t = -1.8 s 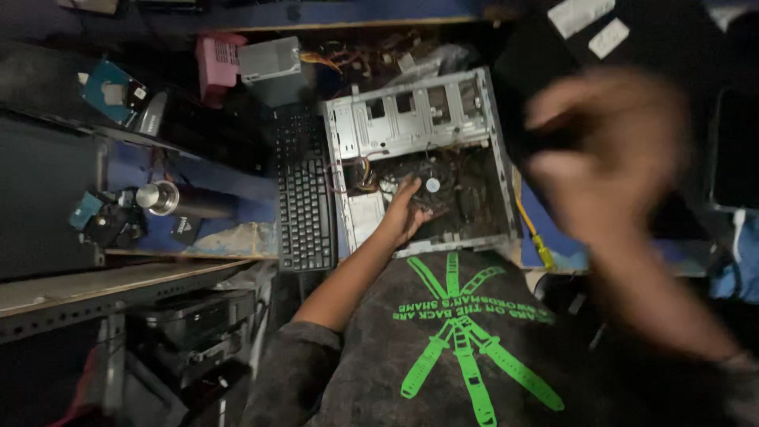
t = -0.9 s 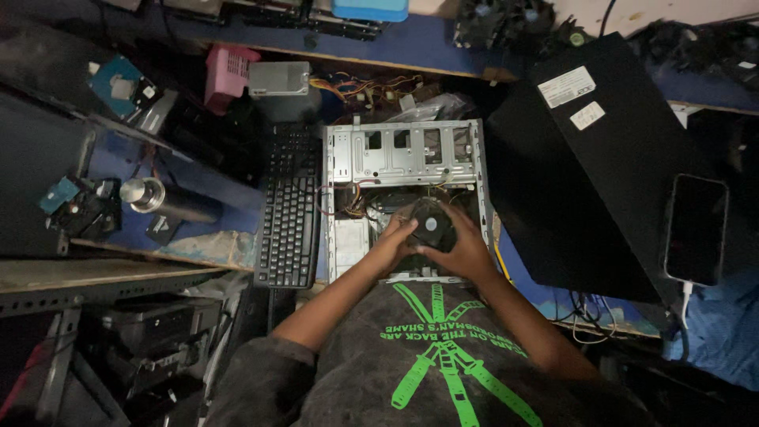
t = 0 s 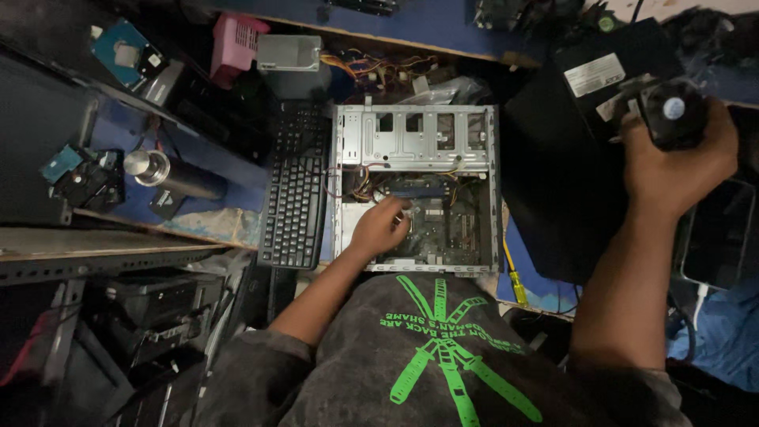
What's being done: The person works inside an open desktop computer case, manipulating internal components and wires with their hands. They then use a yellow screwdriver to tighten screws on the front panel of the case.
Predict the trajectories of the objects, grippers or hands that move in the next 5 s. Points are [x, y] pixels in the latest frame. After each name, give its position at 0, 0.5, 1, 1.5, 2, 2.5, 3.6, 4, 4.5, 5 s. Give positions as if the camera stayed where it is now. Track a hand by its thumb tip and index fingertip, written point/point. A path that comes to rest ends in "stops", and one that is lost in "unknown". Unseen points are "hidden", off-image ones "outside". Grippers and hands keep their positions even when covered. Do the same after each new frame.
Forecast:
black CPU cooler fan with heatsink: [670, 113] [649, 107] [615, 140] stops
left hand: [407, 218]/[408, 206] [402, 212]/[401, 199] [399, 212]/[398, 200] [398, 210]/[398, 199] [394, 212]/[397, 200] [394, 206]/[395, 196] [414, 220]/[415, 209] [411, 211]/[413, 201] [409, 209]/[412, 198] [410, 210]/[408, 203]
right hand: [644, 129]/[703, 99] [635, 124]/[691, 97] [514, 262]/[528, 248] [512, 278]/[524, 269] [437, 234]/[436, 214] [437, 229]/[438, 213] [458, 200]/[461, 196] [453, 208]/[463, 201] [455, 267]/[449, 258] [446, 255]/[447, 255]

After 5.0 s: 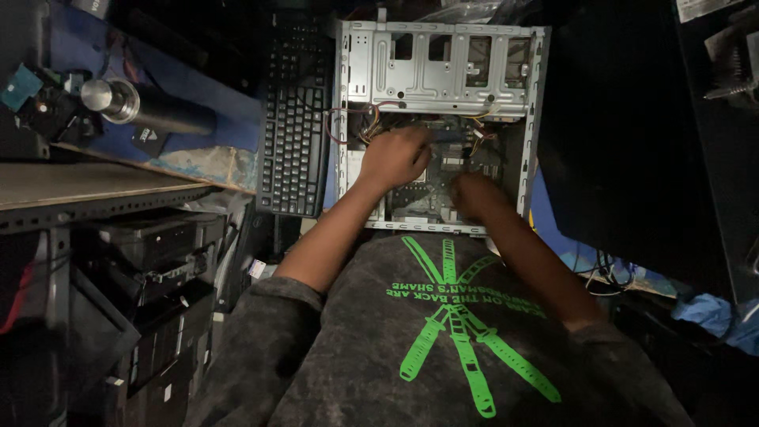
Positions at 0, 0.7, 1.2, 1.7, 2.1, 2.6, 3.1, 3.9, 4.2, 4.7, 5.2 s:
power cable with small white connector: hidden [439, 171] [447, 189] [446, 188] [446, 188] hidden hidden hidden hidden hidden hidden
left hand: [426, 149]/[425, 141] [435, 169]/[436, 159] [441, 191]/[443, 186] [441, 190]/[441, 184] [442, 190]/[443, 182] [443, 192]/[447, 188] [447, 197]/[449, 193] [449, 201]/[454, 200] stops
right hand: [459, 199]/[460, 198] [445, 185]/[447, 180] [449, 194]/[452, 179] [451, 199]/[451, 185] [454, 195]/[454, 185] [504, 176]/[511, 166] [501, 182]/[510, 164] stops

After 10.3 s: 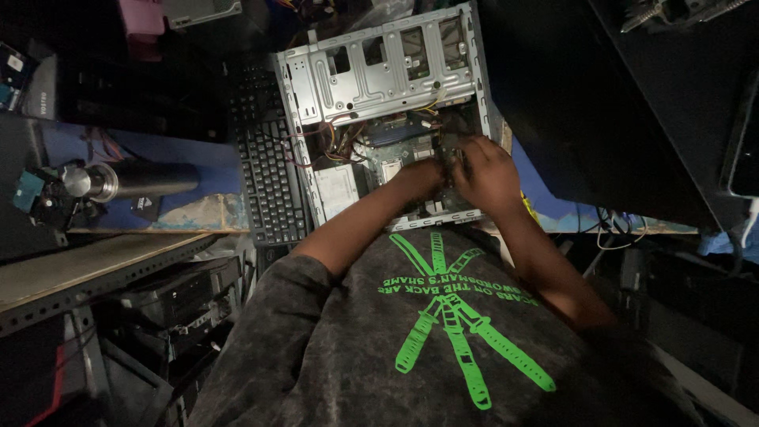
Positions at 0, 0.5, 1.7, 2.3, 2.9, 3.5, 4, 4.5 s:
left hand: [436, 188]/[440, 182] [454, 189]/[460, 181] [452, 186]/[451, 176] [431, 196]/[435, 192] stops

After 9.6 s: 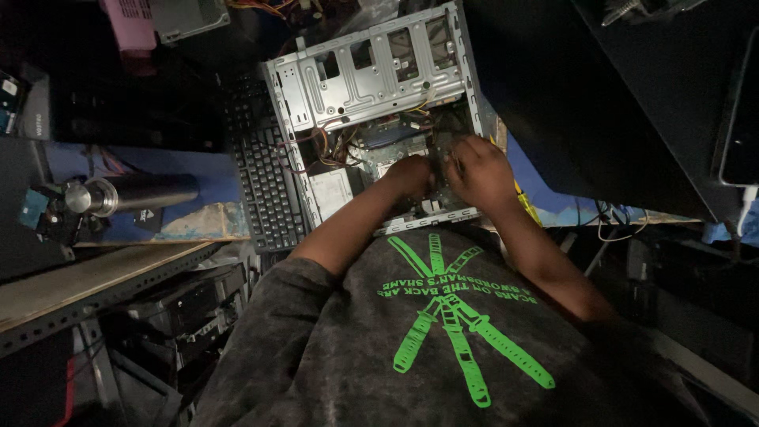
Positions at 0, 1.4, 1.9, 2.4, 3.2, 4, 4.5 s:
left hand: [429, 189]/[425, 181] [432, 190]/[433, 186] [433, 182]/[439, 174] [381, 158]/[383, 148] [378, 153]/[377, 147] [379, 152]/[377, 144] [381, 159]/[379, 145]
right hand: [450, 160]/[453, 149] [448, 159]/[452, 147] [446, 153]/[449, 145] [438, 153]/[442, 140] [428, 145]/[426, 135] [418, 144]/[417, 139] [418, 149]/[420, 137]

